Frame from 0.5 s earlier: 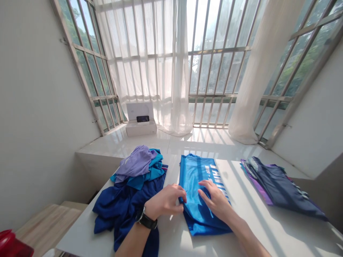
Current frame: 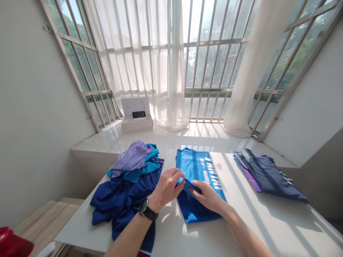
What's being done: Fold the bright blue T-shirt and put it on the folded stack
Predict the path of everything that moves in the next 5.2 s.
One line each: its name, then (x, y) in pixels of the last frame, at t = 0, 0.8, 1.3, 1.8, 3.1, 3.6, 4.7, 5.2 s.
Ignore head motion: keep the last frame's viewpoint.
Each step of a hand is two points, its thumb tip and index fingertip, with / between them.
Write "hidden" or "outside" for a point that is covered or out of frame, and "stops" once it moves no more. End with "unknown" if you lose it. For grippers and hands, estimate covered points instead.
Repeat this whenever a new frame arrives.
bright blue T-shirt: (198, 181) (199, 182) (198, 180) (197, 177) (204, 188) (205, 175) (201, 188) (198, 187)
left hand: (183, 181)/(185, 180) (192, 204)/(194, 207) (192, 198)/(191, 197) (172, 180)/(176, 177) (197, 235)/(197, 205) (177, 190)/(184, 186) (193, 207)/(192, 185) (193, 223)/(191, 209)
right hand: (190, 187)/(193, 195) (198, 175)/(204, 183) (195, 180)/(193, 180) (188, 202)/(182, 197) (206, 181)/(209, 188) (224, 177)/(228, 184) (201, 186)/(202, 187) (207, 192)/(207, 195)

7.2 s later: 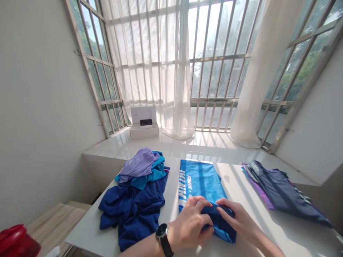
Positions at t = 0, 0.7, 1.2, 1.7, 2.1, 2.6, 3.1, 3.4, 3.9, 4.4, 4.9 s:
bright blue T-shirt: (204, 196) (204, 194) (204, 194) (203, 193) (204, 193) (204, 193) (204, 194) (204, 194) (204, 194) (204, 194) (203, 189)
left hand: (214, 231)/(213, 228) (208, 218)/(207, 218) (205, 217)/(208, 209) (203, 220)/(208, 216) (203, 220)/(206, 215) (197, 226)/(202, 222) (193, 232)/(196, 226) (192, 233)/(195, 227) (199, 231)/(194, 223) (194, 227)/(196, 221) (195, 207)/(199, 203)
right hand: (216, 206)/(215, 210) (218, 212)/(214, 214) (217, 214)/(214, 212) (223, 219)/(219, 220) (220, 221)/(210, 220) (227, 228)/(213, 225) (222, 232)/(220, 232) (222, 235)/(217, 237) (218, 232)/(219, 238) (213, 224)/(219, 232) (219, 222)/(208, 214)

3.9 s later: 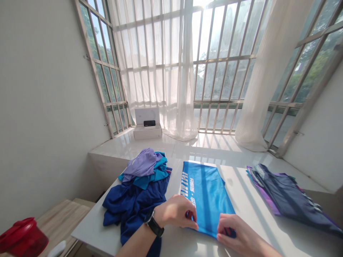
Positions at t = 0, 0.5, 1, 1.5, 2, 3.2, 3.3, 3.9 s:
bright blue T-shirt: (206, 196) (206, 196) (205, 191) stops
left hand: (200, 233)/(196, 225) (196, 229)/(197, 223) (196, 208)/(201, 205) (194, 209)/(197, 208) (188, 207)/(188, 206) (186, 193)/(180, 196) stops
right hand: (220, 236)/(221, 242) (215, 227)/(221, 235) (221, 225)/(210, 217) (221, 218)/(215, 217) (224, 214)/(224, 220) (221, 200)/(224, 208) (221, 200)/(225, 209) (222, 200)/(230, 214)

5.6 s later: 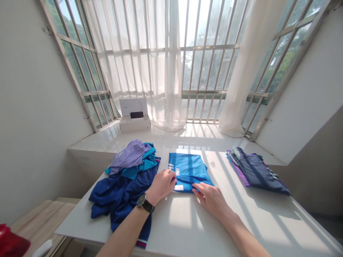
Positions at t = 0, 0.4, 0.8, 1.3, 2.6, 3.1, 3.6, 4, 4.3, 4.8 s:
bright blue T-shirt: (189, 173) (192, 182) (192, 181) (196, 185) (191, 172) (191, 171) (190, 169) (192, 172) stops
left hand: (174, 179)/(174, 179) (201, 207)/(206, 208) unknown
right hand: (195, 189)/(192, 187) (206, 179)/(205, 176) (204, 177)/(205, 179) (206, 175)/(203, 174) (198, 193)/(195, 186) (203, 190)/(195, 186) (207, 181)/(204, 180) (208, 176)/(212, 181) stops

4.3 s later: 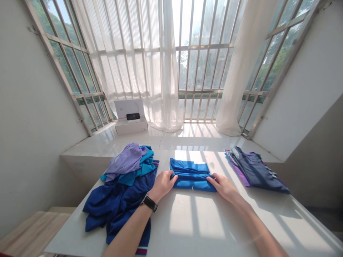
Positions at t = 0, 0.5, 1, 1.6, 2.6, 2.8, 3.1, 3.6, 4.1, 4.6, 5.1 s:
left hand: (176, 176)/(173, 180) (176, 175)/(172, 180) (175, 176)/(171, 179) (170, 175)/(166, 180) (174, 178)/(171, 178) (175, 178)/(175, 177) (176, 176)/(176, 173) (175, 179)/(172, 179) (172, 176)/(173, 176) (169, 176)/(172, 173) (169, 175)/(171, 172)
right hand: (207, 177)/(215, 185) (207, 177)/(212, 184) (207, 177)/(212, 185) (207, 177)/(213, 185) (206, 178)/(213, 186) (207, 178)/(213, 186) (208, 177)/(211, 184) (207, 178)/(212, 185) (207, 178)/(212, 186) (208, 179)/(210, 181) (207, 179)/(205, 179)

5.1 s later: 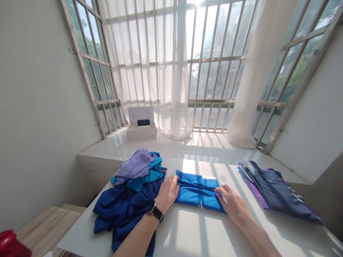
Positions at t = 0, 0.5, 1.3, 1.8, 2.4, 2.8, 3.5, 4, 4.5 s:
left hand: (177, 185)/(179, 181) (177, 183)/(178, 186) (177, 182)/(178, 187) (177, 184)/(180, 186) (176, 186)/(180, 185) (176, 186)/(179, 186) (191, 191)/(193, 189) (191, 191)/(192, 193) (192, 192)/(193, 190)
right hand: (218, 193)/(215, 193) (218, 193)/(214, 193) (218, 193)/(215, 193) (218, 193)/(214, 187) (217, 193)/(213, 189) (217, 193)/(214, 191) (217, 193)/(214, 193) (209, 199)/(206, 186) (208, 199)/(205, 193)

